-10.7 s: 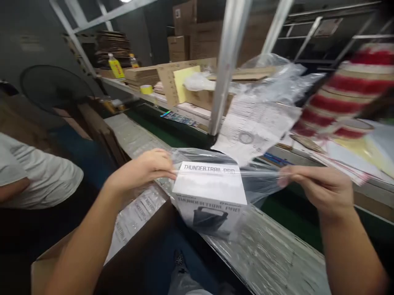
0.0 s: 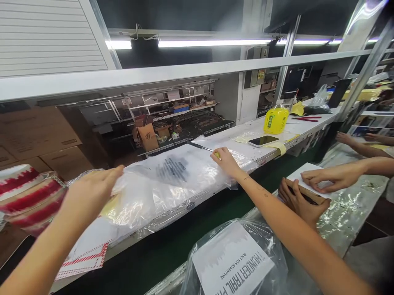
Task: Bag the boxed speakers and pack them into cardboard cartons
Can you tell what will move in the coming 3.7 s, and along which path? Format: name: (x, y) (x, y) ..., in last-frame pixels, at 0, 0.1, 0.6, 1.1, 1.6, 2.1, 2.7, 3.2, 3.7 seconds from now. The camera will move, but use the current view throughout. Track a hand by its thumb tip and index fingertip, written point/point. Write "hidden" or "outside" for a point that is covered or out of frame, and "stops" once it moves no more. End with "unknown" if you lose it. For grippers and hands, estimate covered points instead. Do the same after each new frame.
black-handled mallet with yellow tip: (204, 148) (205, 152) (200, 159) stops
clear plastic bag: hidden hidden (134, 278) outside hidden hidden outside outside outside
right hand: (212, 156)/(213, 155) (212, 159)/(213, 158) (189, 217)/(193, 207) unknown

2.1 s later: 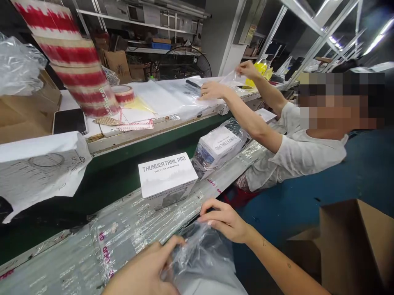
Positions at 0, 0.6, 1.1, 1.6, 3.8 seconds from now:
white speaker box: (168, 180) (168, 180) (168, 180) (168, 180) (169, 195)
clear plastic bag: (203, 262) (182, 214) (206, 226) (180, 223) (186, 197)
left hand: (179, 289)/(181, 253) (148, 216)/(156, 216) unknown
right hand: (210, 222)/(199, 223) (211, 187)/(214, 199) (209, 122)/(204, 137) (203, 174)/(199, 179) (194, 146)/(192, 160)

